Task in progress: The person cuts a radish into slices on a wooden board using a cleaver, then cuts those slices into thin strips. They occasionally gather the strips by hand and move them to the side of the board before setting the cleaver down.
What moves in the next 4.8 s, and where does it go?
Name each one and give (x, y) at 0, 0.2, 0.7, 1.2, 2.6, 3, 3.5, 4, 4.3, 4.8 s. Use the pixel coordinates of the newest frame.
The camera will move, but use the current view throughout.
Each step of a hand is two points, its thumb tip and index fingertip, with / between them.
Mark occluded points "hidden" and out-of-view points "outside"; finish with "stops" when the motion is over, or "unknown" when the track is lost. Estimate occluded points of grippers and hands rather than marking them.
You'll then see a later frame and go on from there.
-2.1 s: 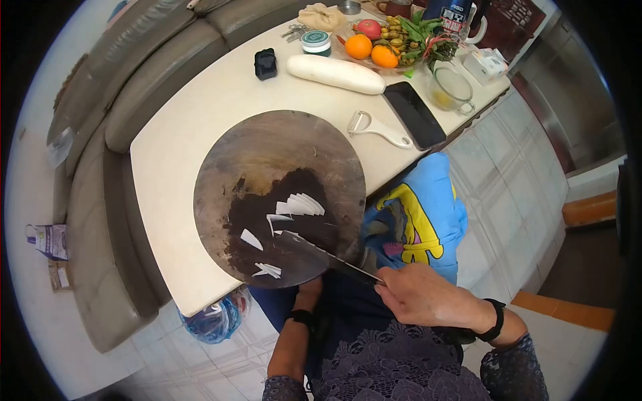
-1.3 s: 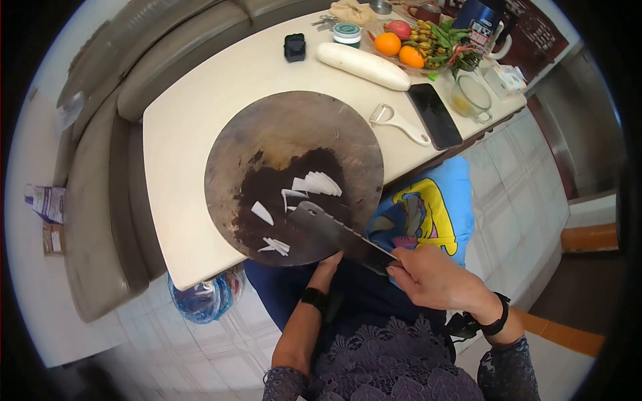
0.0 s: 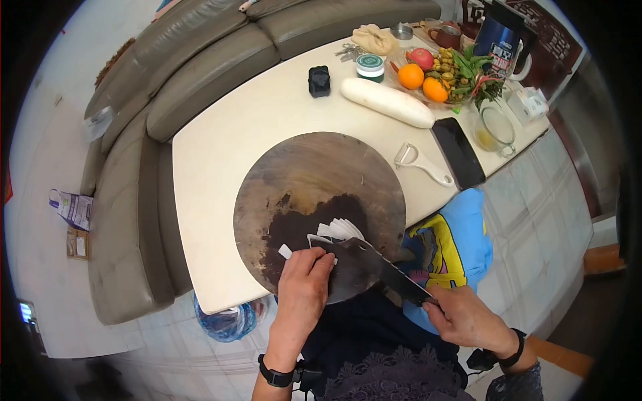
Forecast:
steel cleaver with black handle: (373, 266) (370, 268) (370, 295) (351, 293) (357, 297) (357, 270) (379, 267) (368, 273) (368, 286) (369, 292)
left hand: (328, 267)/(332, 256) (343, 287)/(346, 278) (338, 296)/(339, 287) (335, 308)/(337, 293) (337, 297)/(341, 286) (331, 289)/(332, 282) (335, 289)/(341, 276) (334, 296)/(339, 282) (333, 301)/(339, 281) (333, 301)/(338, 282)
right hand: (427, 309)/(429, 303) (429, 312)/(430, 301) (436, 334)/(433, 317) (415, 327)/(414, 312) (423, 343)/(423, 323) (414, 323)/(418, 315) (413, 312)/(421, 319) (418, 314)/(429, 309) (419, 321)/(430, 316) (433, 329)/(435, 313)

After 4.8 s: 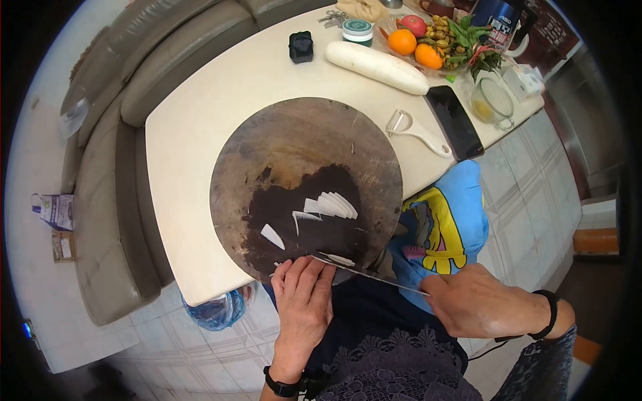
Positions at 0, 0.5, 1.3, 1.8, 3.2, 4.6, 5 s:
steel cleaver with black handle: (366, 275) (336, 267) (356, 268) (402, 240) (404, 240) (382, 274) (361, 262)
narrow white radish slice: (306, 216) (306, 216) (306, 216) (306, 216) (309, 218) (345, 253) (347, 250)
left hand: (326, 286)/(331, 265) (326, 286)/(328, 273) (299, 272)/(299, 254) (331, 270)/(335, 252) (296, 233)/(300, 213) (336, 281)/(340, 263) (333, 280)/(339, 266)
right hand: (438, 314)/(440, 297) (412, 308)/(410, 294) (402, 311)/(410, 325) (433, 284)/(439, 299) (434, 289)/(438, 305) (458, 316)/(456, 296) (435, 300)/(431, 286)

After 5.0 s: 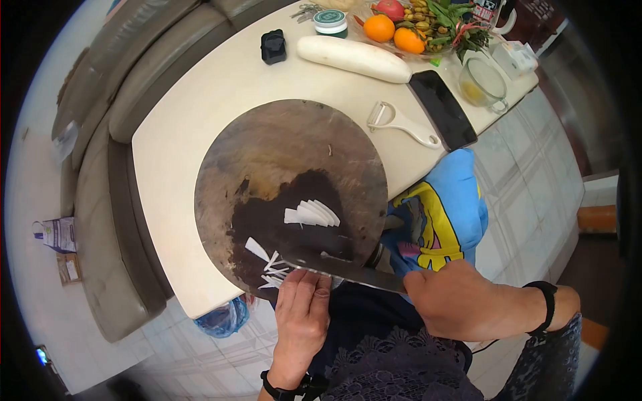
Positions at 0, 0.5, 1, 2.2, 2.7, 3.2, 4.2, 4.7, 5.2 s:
steel cleaver with black handle: (346, 272) (363, 283) (353, 264) (315, 300) (329, 297) (340, 324) (362, 305) (423, 231) (439, 201)
bunch of thin white radish strips: (273, 273) (273, 273) (273, 273) (251, 300) (297, 299) (299, 305) (342, 326) (339, 275) hidden
left hand: (321, 290)/(325, 276) (320, 287)/(324, 275) (293, 293)/(293, 280) (262, 299)/(270, 290) (264, 296)/(271, 289) (282, 299)/(295, 290) (317, 316)/(336, 299) (328, 266)/(336, 261) (328, 247)/(335, 244)
right hand: (427, 308)/(422, 293) (450, 319)/(450, 299) (430, 310)/(430, 299) (398, 323)/(386, 313) (409, 323)/(400, 312) (416, 338)/(406, 332) (406, 337)/(414, 343) (454, 276)/(452, 285) (469, 251)/(464, 261)

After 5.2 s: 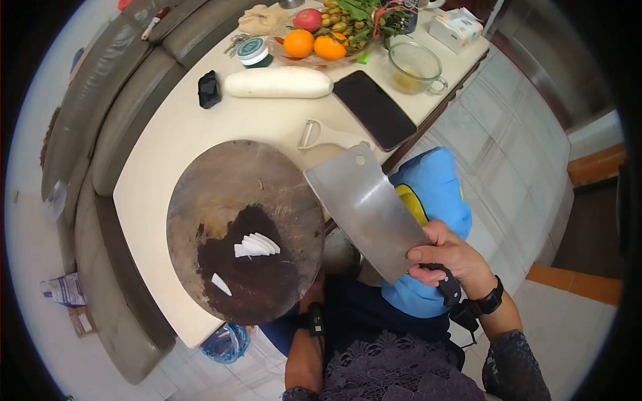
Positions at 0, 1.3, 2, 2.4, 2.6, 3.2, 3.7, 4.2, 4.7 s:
steel cleaver with black handle: (369, 211) (350, 214) (347, 219) (353, 221) (357, 219) (336, 228) (288, 269) (281, 304) (245, 294)
wedge-shaped white radish slice: (221, 284) (221, 284) (221, 284) (221, 284) (221, 284) (219, 281) (272, 285) (273, 285) (258, 281)
left hand: (308, 263)/(314, 259) (292, 262)/(296, 255) (273, 269)/(282, 257) (284, 267)/(284, 272) (300, 279)/(302, 268) (228, 297)/(216, 282) (284, 299)/(268, 294) (280, 307)/(271, 298) (278, 307)/(270, 293)
right hand: (412, 256)/(410, 266) (396, 257)/(397, 269) (392, 260)/(388, 266) (397, 262)/(394, 269) (400, 261)/(398, 268) (379, 270)/(379, 275) (365, 310)/(370, 304) (358, 337)/(352, 318) (314, 325)/(310, 306)

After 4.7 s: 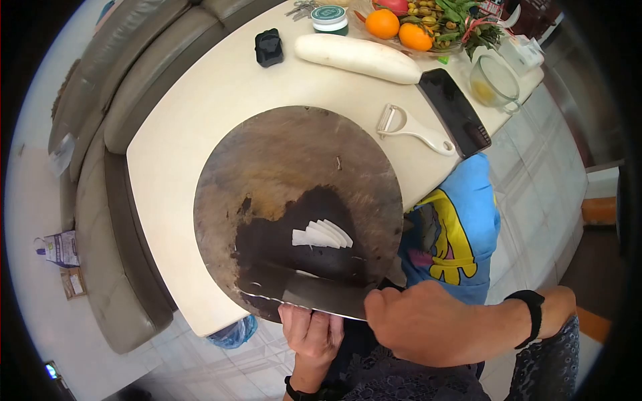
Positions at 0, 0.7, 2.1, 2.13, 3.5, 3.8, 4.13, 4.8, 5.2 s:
steel cleaver with black handle: (306, 293) (303, 296) (302, 292) (304, 293) (348, 268) (317, 275) (304, 287) (337, 247) (411, 172)
wedge-shaped white radish slice: (307, 275) (315, 280) (333, 282) (334, 282) hidden hidden hidden hidden hidden
left hand: (332, 307)/(328, 292) (332, 305)/(328, 293) (331, 302)/(326, 300) (331, 302)/(326, 300) (280, 278)/(279, 267) (231, 286)/(227, 266) (254, 287)/(256, 268) (267, 278)/(258, 253) (347, 290)/(349, 272)
right hand: (386, 333)/(388, 312) (384, 339)/(383, 316) (391, 328)/(385, 309) (395, 328)/(391, 310) (411, 317)/(418, 321) (376, 325)/(390, 339) (360, 328)/(370, 338) (385, 296)/(396, 314) (444, 236)/(438, 245)

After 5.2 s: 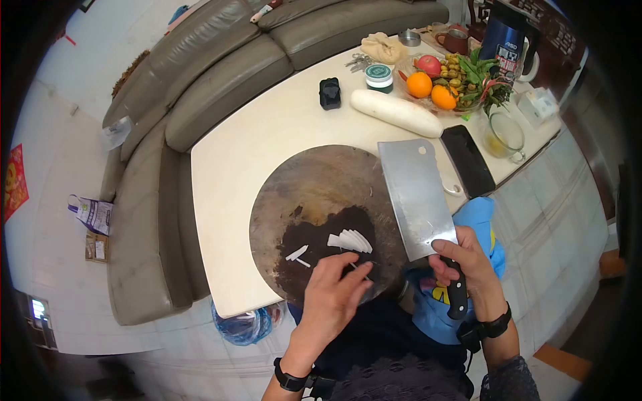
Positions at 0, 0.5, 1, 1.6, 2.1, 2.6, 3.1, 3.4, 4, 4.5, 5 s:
steel cleaver with black handle: (417, 198) (424, 205) (419, 206) (356, 280) (353, 305) (319, 289) (316, 301) (326, 305) (324, 304) (317, 300) (311, 291)
flat white radish slice: (334, 241) (334, 241) (334, 242) (339, 293) (342, 294) (338, 288) (339, 296) (348, 300) (349, 300) (344, 300) (337, 294)
left hand: (362, 280)/(366, 264) (292, 268)/(297, 259) (337, 251)/(336, 234) (328, 310)/(334, 297) (335, 319)/(339, 309) (334, 319)/(338, 307) (335, 321)/(340, 309) (336, 320)/(338, 309) (336, 320)/(337, 310) (336, 318)/(337, 307) (333, 316)/(337, 305)
right hand: (437, 245)/(433, 253) (445, 247)/(440, 253) (438, 249)/(436, 256) (416, 311)/(417, 300) (415, 334)/(414, 313) (383, 321)/(382, 304) (380, 324)/(378, 308) (391, 327)/(392, 312) (390, 329)/(390, 312) (383, 323)/(387, 311) (377, 315)/(378, 304)

